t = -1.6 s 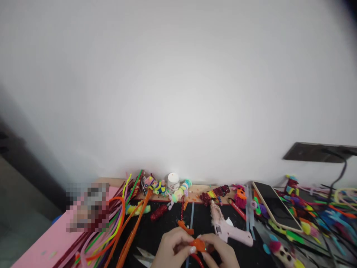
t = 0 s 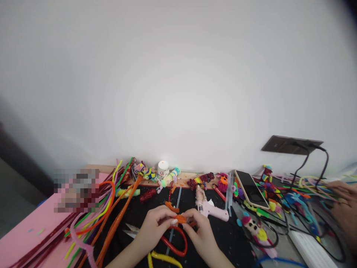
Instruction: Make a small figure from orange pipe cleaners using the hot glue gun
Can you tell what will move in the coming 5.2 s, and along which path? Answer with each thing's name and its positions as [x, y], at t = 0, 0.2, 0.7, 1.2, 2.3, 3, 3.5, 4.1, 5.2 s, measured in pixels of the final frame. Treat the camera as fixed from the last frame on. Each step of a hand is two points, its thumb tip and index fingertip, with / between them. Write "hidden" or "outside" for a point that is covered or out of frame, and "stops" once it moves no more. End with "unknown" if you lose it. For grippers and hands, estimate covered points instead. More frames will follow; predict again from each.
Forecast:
orange pipe cleaner figure body: [181, 219] [180, 221] [178, 216] [172, 207] [168, 203] [171, 209] [171, 210] [170, 208] [170, 206]
pink hot glue gun: [207, 208] [207, 208] [207, 208] [203, 205] [209, 205] [194, 219] [195, 218] [196, 216] [196, 215]
left hand: [175, 219]/[178, 221] [176, 221]/[179, 225] [174, 220]/[174, 215] [170, 210]/[168, 205] [167, 206]/[166, 200] [169, 214]/[172, 208] [169, 214]/[172, 209] [168, 213]/[170, 208] [166, 210]/[168, 206]
right hand: [183, 224]/[181, 222] [183, 223]/[183, 229] [191, 221]/[187, 208] [211, 202]/[210, 212] [205, 210]/[204, 207] [192, 226]/[193, 232] [192, 226]/[191, 231] [194, 223]/[191, 223] [193, 221]/[196, 226]

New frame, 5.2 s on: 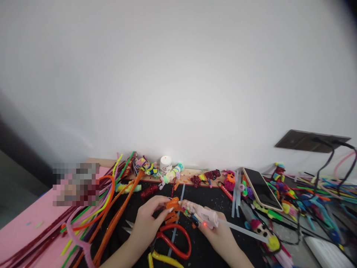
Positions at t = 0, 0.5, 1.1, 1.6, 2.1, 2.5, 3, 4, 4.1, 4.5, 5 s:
orange pipe cleaner figure body: [173, 204] [172, 202] [168, 197] [168, 198] [172, 201] [182, 223] [186, 233] [186, 233] [186, 235] [187, 241] [186, 239]
pink hot glue gun: [202, 214] [203, 212] [211, 203] [214, 207] stops
short orange pipe cleaner piece: [195, 226] [195, 226] [195, 226] [194, 225] [198, 210] [197, 213] [193, 215] [191, 211] [191, 211] [186, 219] [184, 221]
left hand: [168, 208]/[171, 204] [168, 206]/[169, 201] [166, 201]/[164, 195] [168, 202]/[166, 196] [170, 205]/[169, 200] [179, 225]/[182, 220] [181, 235]/[186, 230] [181, 239]/[185, 229] [182, 240]/[184, 231] [185, 248]/[185, 232] [184, 245]/[184, 232]
right hand: [198, 221]/[201, 226] [198, 215]/[203, 224] [228, 213]/[213, 195] [201, 223]/[197, 224] [202, 215]/[196, 208] [203, 211]/[196, 211] [199, 214]/[197, 218] [199, 215]/[197, 217] [200, 215]/[197, 217] [196, 223]/[192, 227] [193, 225]/[191, 229]

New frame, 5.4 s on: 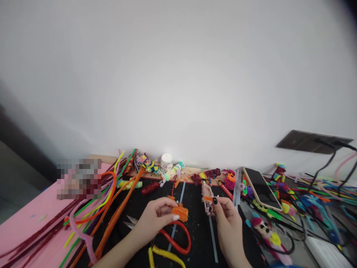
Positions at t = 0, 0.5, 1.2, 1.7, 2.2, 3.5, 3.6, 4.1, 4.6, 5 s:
orange pipe cleaner figure body: [180, 213] [180, 213] [182, 216] [183, 216] [184, 219] [188, 214] [188, 213] [186, 216] stops
short orange pipe cleaner piece: [209, 199] [186, 215] [185, 214] hidden hidden hidden hidden hidden hidden hidden
left hand: [180, 218]/[176, 209] [177, 217]/[180, 213] [179, 220]/[182, 216] [180, 221]/[183, 218] [180, 222]/[183, 221] [173, 209]/[176, 207] [170, 205]/[173, 205] [178, 219]/[182, 209] [179, 222]/[185, 222] [179, 218]/[183, 217]
right hand: [214, 200]/[212, 202] [192, 217]/[193, 219] [190, 217]/[191, 222] [190, 217]/[195, 214] [186, 221]/[186, 215] [191, 214]/[192, 211] [192, 214]/[192, 210] [188, 221]/[190, 214] [187, 224]/[189, 216] [188, 222]/[187, 213]

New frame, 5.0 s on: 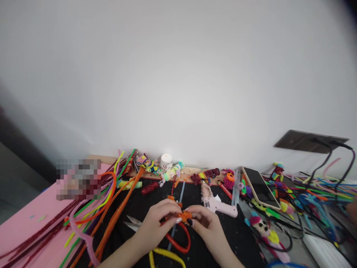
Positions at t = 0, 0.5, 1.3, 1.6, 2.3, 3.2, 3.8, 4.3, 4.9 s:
orange pipe cleaner figure body: [185, 217] [185, 217] [185, 218] [185, 219] [185, 215] [177, 203] [178, 202] [179, 204] [185, 215]
left hand: [178, 217]/[183, 217] [178, 217]/[184, 217] [179, 218]/[184, 220] [179, 218]/[185, 221] [177, 214]/[183, 216] [171, 203]/[174, 203] [171, 204]/[174, 203] [173, 206]/[176, 203] [178, 217]/[184, 217]
right hand: [188, 222]/[187, 212] [187, 223]/[187, 214] [187, 223]/[187, 216] [186, 222]/[188, 217] [191, 217]/[186, 210] [198, 210]/[198, 218] [200, 209]/[200, 220] [196, 216]/[193, 200] [190, 219]/[184, 214]

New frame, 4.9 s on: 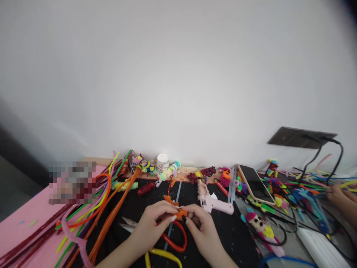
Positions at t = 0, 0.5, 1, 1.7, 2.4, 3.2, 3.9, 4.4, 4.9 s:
orange pipe cleaner figure body: [181, 214] [176, 211] [168, 198] [170, 202] stops
pink hot glue gun: [210, 202] [210, 202] [207, 200] [204, 202] [194, 212] stops
left hand: [174, 216]/[180, 215] [173, 210]/[176, 207] [165, 195]/[166, 193] [168, 206]/[170, 198] [166, 209]/[172, 202] [167, 206]/[171, 200] stops
right hand: [186, 218]/[181, 212] [196, 209]/[193, 220] [219, 210]/[209, 193] [199, 208]/[198, 210] [190, 222]/[191, 221] [189, 219]/[189, 221] [190, 222]/[191, 225] [191, 220]/[192, 224] [192, 218]/[192, 221]

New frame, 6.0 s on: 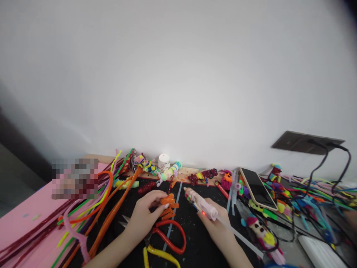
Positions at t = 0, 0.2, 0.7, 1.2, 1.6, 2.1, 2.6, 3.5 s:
orange pipe cleaner figure body: [167, 199] [167, 198] [168, 199] [175, 206] [181, 215] stops
left hand: [164, 204]/[168, 198] [165, 203]/[167, 196] [165, 204]/[168, 196] [171, 211]/[175, 204] [174, 220]/[180, 213] [176, 221]/[179, 217] stops
right hand: [199, 210]/[201, 213] [203, 207]/[199, 200] [213, 214]/[203, 198] [200, 211]/[196, 196] [188, 220]/[183, 212] [187, 221]/[184, 219] stops

